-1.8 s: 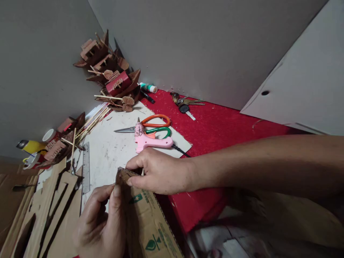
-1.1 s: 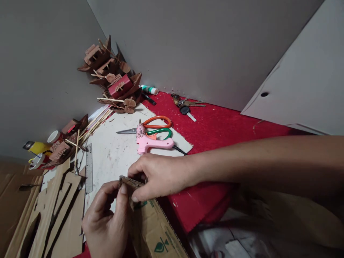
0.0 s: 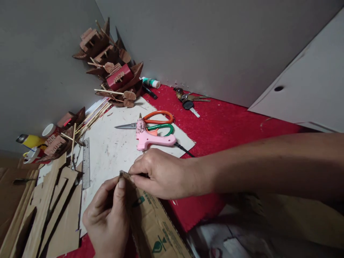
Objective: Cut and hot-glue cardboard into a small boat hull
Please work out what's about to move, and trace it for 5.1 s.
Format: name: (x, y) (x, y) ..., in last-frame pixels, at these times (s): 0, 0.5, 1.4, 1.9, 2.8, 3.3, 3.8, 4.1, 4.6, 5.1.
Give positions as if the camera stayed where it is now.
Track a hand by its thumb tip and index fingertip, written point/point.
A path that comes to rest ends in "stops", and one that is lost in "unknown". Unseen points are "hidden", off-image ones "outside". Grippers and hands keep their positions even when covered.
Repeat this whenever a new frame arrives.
cardboard boat hull: (152, 224) (155, 230) (153, 232) (154, 237) (134, 213) (120, 213) (125, 215) (133, 217) (141, 219) (147, 221)
left hand: (124, 184)/(123, 182) (124, 180)/(123, 179) (122, 185)/(122, 180) (124, 184)/(126, 186) (101, 177)/(118, 163) (103, 180)/(113, 165) (108, 183)/(118, 172) (112, 177)/(114, 163) (119, 184)/(117, 182) (123, 186)/(123, 187)
right hand: (136, 180)/(147, 187) (135, 179)/(148, 183) (130, 191)/(143, 193) (132, 188)/(146, 195) (129, 154)/(144, 159) (120, 169)/(118, 166) (129, 166)/(120, 165) (128, 170)/(120, 163) (133, 186)/(128, 180) (135, 182)/(145, 184)

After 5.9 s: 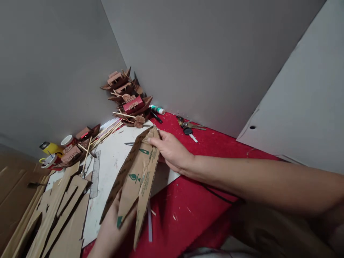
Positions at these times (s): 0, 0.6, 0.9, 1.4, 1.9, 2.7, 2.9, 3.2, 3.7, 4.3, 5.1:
cardboard boat hull: (137, 176) (99, 186) (106, 193) (137, 212) (144, 220) (151, 219) (150, 215) (149, 216) (155, 224) (155, 241) (153, 221)
left hand: (140, 196)/(137, 187) (92, 181)/(88, 181) (94, 182)/(90, 179) (124, 186)/(121, 176) (133, 190)/(137, 180) (136, 190)/(135, 179) (134, 187)/(132, 175) (134, 191)/(134, 178) (143, 189)/(148, 189) (147, 190)/(150, 199) (134, 183)/(136, 196)
right hand: (146, 142)/(145, 138) (140, 208)/(128, 174) (137, 168)/(143, 170) (136, 164)/(152, 178) (135, 190)/(134, 180) (145, 182)/(141, 184) (145, 178)/(142, 179) (145, 180)/(140, 179) (142, 179)/(130, 161) (152, 186)/(155, 186) (142, 172)/(134, 156)

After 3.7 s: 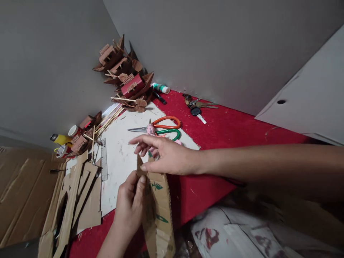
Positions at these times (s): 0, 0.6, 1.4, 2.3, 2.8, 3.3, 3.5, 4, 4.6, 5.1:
cardboard boat hull: (157, 208) (158, 221) (156, 205) (160, 203) (161, 207) (160, 212) (158, 212) (156, 206) (159, 203) (160, 201)
left hand: (145, 177)/(151, 175) (150, 178)/(154, 184) (136, 172)/(140, 183) (136, 174)/(135, 168) (150, 179)/(149, 171) (148, 179)/(150, 172) (147, 179)/(149, 173) (133, 175)/(133, 168) (136, 172)/(136, 167) (138, 170)/(146, 170)
right hand: (144, 169)/(130, 152) (154, 174)/(156, 175) (143, 162)/(134, 147) (150, 165)/(146, 169) (149, 175)/(148, 169) (150, 173)/(152, 174) (151, 174)/(152, 177) (146, 168)/(151, 173) (148, 166)/(156, 171) (146, 167)/(153, 171)

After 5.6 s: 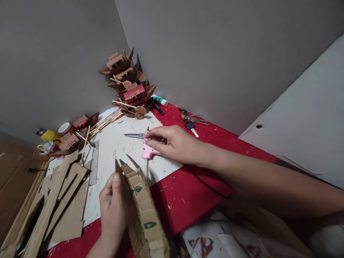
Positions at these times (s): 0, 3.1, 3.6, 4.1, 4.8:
cardboard boat hull: (144, 213) (115, 216) (116, 216) (115, 217) (109, 222)
pink hot glue gun: (149, 149) hidden (168, 151) (166, 156) (164, 165)
left hand: (121, 175)/(129, 178) (106, 188)/(114, 174) (105, 188)/(112, 172) (103, 188)/(108, 173) (99, 190)/(106, 180)

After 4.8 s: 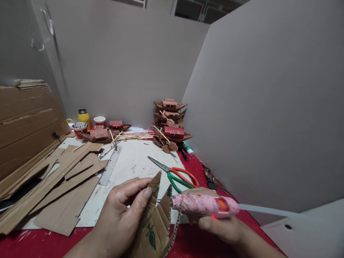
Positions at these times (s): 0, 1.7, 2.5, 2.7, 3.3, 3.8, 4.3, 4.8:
cardboard boat hull: (154, 226) (150, 221) (174, 239) (183, 251) (185, 256) (185, 255) (184, 255) (181, 254)
pink hot glue gun: (204, 205) (199, 186) (173, 182) stops
left hand: (151, 189)/(158, 184) (145, 185)/(150, 178) (153, 197)/(150, 189) (158, 198)/(155, 191) (161, 200)/(158, 193) (160, 197)/(154, 191) (160, 190)/(151, 183) (153, 193)/(146, 186)
right hand: (201, 225)/(177, 215) (184, 195)/(169, 183) (175, 211)/(172, 206) (181, 210)/(182, 212) (182, 205)/(176, 209) (182, 205)/(184, 215) (182, 202)/(178, 208) (180, 201)/(184, 214)

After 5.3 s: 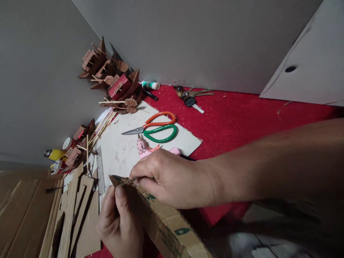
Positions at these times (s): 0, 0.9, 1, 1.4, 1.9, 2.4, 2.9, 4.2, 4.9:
cardboard boat hull: (168, 226) (167, 226) (168, 225) (169, 229) (164, 226) (161, 226) (160, 227) (146, 231) (105, 257)
pink hot glue gun: (145, 149) (145, 149) (145, 149) (145, 149) (145, 149) (145, 149) (145, 149) (145, 149) (138, 144)
left hand: (121, 190)/(118, 185) (111, 186)/(117, 176) (111, 186)/(115, 175) (111, 188)/(118, 180) (114, 190)/(122, 181) (115, 191)/(122, 182) (116, 191)/(122, 182) (102, 186)/(114, 179) (71, 201)/(90, 185)
right hand: (143, 180)/(147, 192) (140, 183)/(146, 193) (139, 183)/(145, 193) (138, 184)/(143, 195) (140, 187)/(147, 191) (152, 185)/(158, 190) (151, 187)/(150, 194) (128, 168)/(134, 163) (140, 157)/(137, 143)

